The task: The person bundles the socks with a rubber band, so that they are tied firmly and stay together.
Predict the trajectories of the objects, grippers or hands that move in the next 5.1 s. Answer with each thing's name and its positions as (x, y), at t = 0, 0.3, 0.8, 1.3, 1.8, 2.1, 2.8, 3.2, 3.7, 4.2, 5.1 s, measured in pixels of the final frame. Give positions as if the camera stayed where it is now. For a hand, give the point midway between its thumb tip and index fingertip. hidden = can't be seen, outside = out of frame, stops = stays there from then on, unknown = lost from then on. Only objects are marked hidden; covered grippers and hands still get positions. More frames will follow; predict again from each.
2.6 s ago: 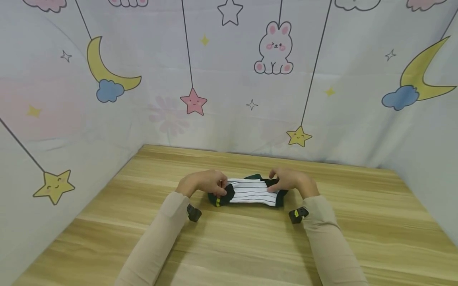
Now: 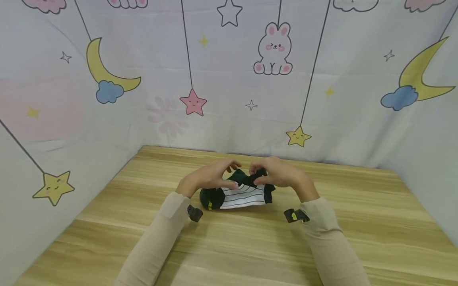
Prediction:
bunch of striped white and dark green socks: (239, 193) (237, 193) (236, 196) (234, 197) (233, 198) (232, 198) stops
left hand: (236, 176) (237, 182) (235, 188) stops
right hand: (248, 180) (245, 180) (245, 177) (245, 177) (248, 177) (257, 174) (285, 187) (292, 202) (298, 210) (298, 210) (305, 206)

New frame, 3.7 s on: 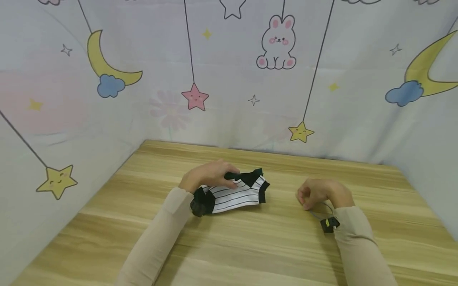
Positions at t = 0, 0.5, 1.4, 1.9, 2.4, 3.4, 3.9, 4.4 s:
bunch of striped white and dark green socks: (233, 194) (232, 194) (231, 194) (232, 187) (234, 178) (232, 172) (236, 163) (235, 159)
blue rubber band: (321, 211) (321, 211) (320, 210) (312, 202) (301, 190) (283, 168) (275, 150) (272, 138)
left hand: (236, 181) (235, 181) (235, 183) (235, 174) (234, 164) (233, 157) (236, 150) (233, 146)
right hand: (299, 205) (300, 206) (307, 202) (301, 195) (294, 181) (276, 155) (271, 135) (267, 124)

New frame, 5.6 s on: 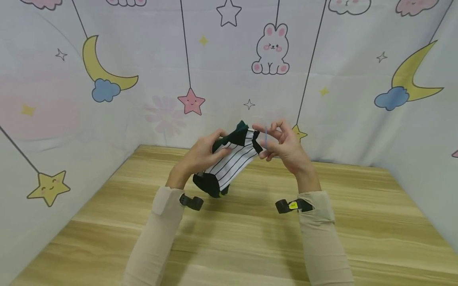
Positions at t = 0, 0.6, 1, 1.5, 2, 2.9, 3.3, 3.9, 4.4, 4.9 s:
bunch of striped white and dark green socks: (229, 160) (229, 160) (229, 160) (230, 156) (233, 155) (231, 164) (229, 171) (227, 177) (229, 180) (233, 177)
blue rubber band: (266, 136) (270, 134) (266, 134) (265, 136) (261, 136) (253, 139) (250, 144) (243, 155) (240, 161) (246, 156)
left hand: (227, 147) (227, 146) (227, 145) (224, 140) (227, 141) (234, 146) (236, 153) (236, 160) (238, 164) (244, 152)
right hand: (262, 137) (263, 139) (255, 137) (254, 132) (248, 131) (240, 138) (237, 143) (230, 156) (232, 163) (235, 155)

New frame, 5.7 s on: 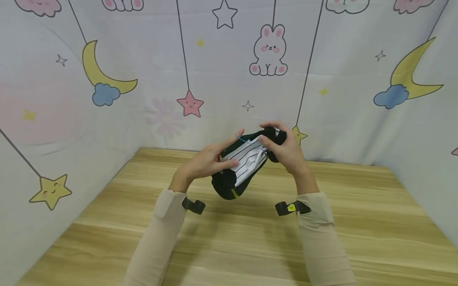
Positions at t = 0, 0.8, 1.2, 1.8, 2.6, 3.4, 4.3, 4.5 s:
bunch of striped white and dark green socks: (246, 160) (247, 161) (235, 167) (235, 168) (231, 170) (227, 152) (226, 147) (225, 146)
blue rubber band: (245, 143) (242, 144) (230, 149) (229, 149) (227, 154) (240, 147) (237, 165) (239, 167)
left hand: (235, 147) (236, 152) (230, 147) (234, 154) (232, 158) (221, 137) (215, 130) (214, 128)
right hand: (256, 133) (253, 132) (235, 140) (235, 141) (231, 147) (247, 135) (242, 171) (246, 183)

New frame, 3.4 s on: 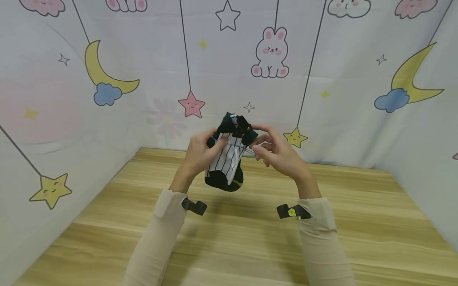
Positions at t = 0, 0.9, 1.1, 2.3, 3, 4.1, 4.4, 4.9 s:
bunch of striped white and dark green socks: (228, 153) (227, 148) (227, 147) (222, 137) (224, 152) (221, 169) stops
blue rubber band: (241, 148) (239, 167) (240, 168) (250, 134) (235, 141) (238, 143) (231, 147) (229, 153)
left hand: (223, 138) (216, 131) (215, 129) (203, 125) (211, 130) (226, 151) (226, 156) (229, 161)
right hand: (248, 137) (243, 173) (247, 184) (271, 126) (245, 122) (225, 136) (221, 143) (225, 151)

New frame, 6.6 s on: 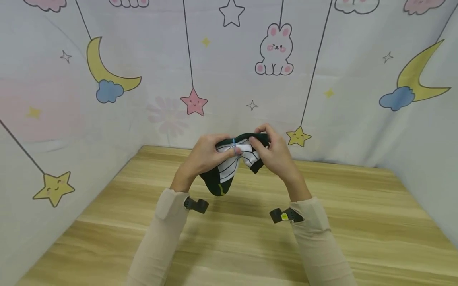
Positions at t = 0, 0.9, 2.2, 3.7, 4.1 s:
bunch of striped white and dark green socks: (232, 160) (238, 156) (250, 151) (247, 166) (246, 172)
blue rubber band: (235, 146) (245, 146) (263, 141) (259, 159) (258, 164)
left hand: (234, 148) (230, 146) (229, 141) (226, 156) (226, 163)
right hand: (247, 138) (255, 134) (274, 127) (266, 148) (263, 155)

